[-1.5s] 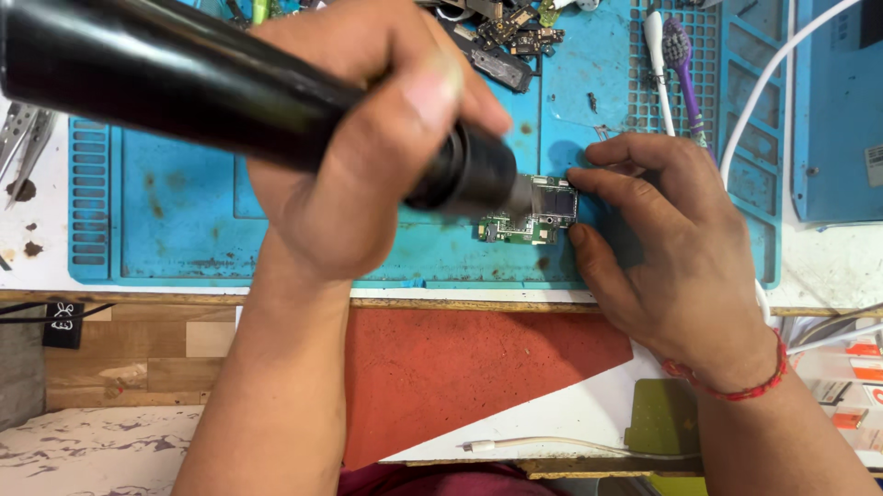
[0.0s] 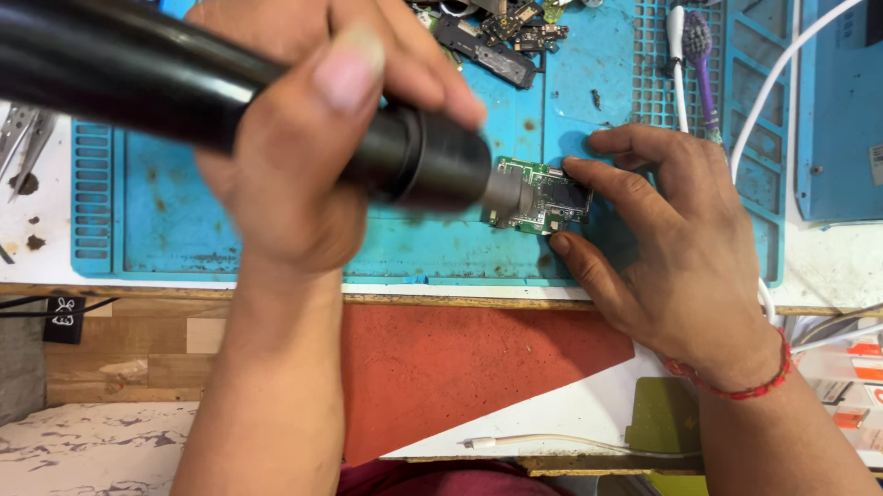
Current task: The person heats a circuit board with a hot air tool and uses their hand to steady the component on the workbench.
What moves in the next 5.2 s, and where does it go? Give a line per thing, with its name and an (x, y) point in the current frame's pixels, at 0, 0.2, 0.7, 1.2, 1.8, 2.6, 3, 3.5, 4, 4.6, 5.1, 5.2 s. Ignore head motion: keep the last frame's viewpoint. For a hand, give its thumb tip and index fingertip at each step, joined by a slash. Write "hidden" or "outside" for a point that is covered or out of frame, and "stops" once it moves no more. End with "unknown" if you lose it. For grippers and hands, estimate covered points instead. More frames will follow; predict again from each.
black hot air gun: (228, 99) (221, 108) (238, 99) (239, 86) (354, 126) (220, 116) (273, 97) (282, 94) (254, 100) (284, 100) (264, 95) (272, 119)
small green circuit board: (538, 198) (539, 196) (537, 197) (526, 212) (550, 230) (506, 211) (529, 217) (528, 214) (529, 209) (547, 187) (525, 210) (538, 205)
left hand: (363, 55)/(407, 117) (364, 63)/(409, 124) (379, 79)/(431, 129) (371, 51)/(420, 98) (469, 51)/(473, 110) (367, 72)/(416, 110) (408, 86)/(460, 121) (425, 74)/(461, 119) (405, 41)/(444, 92) (443, 74)/(460, 133) (433, 57)/(448, 127) (445, 82)/(452, 137)
right hand: (563, 240)/(578, 163) (564, 242)/(575, 165) (561, 250)/(571, 169) (561, 253)/(569, 173) (594, 234)/(587, 171) (563, 230)/(566, 171) (579, 235)/(582, 174) stops

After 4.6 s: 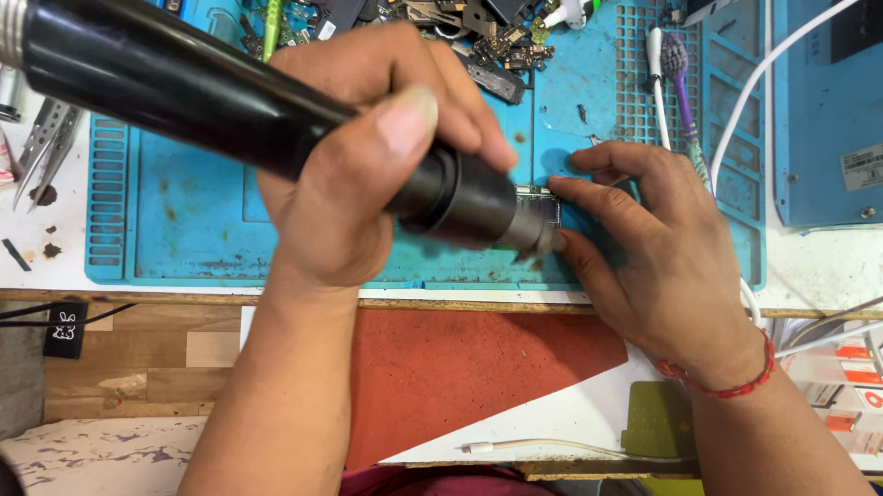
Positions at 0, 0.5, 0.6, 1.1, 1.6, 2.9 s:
black hot air gun: (290, 127) (274, 122) (279, 143) (286, 136) (312, 139) (292, 136)
small green circuit board: (530, 203) (510, 225) (521, 220) (509, 230) (506, 241) (524, 217)
left hand: (424, 105)/(443, 153) (414, 92)/(432, 148) (425, 111)/(436, 157) (397, 86)/(434, 138) (432, 116)/(448, 161) (425, 106)/(441, 156)

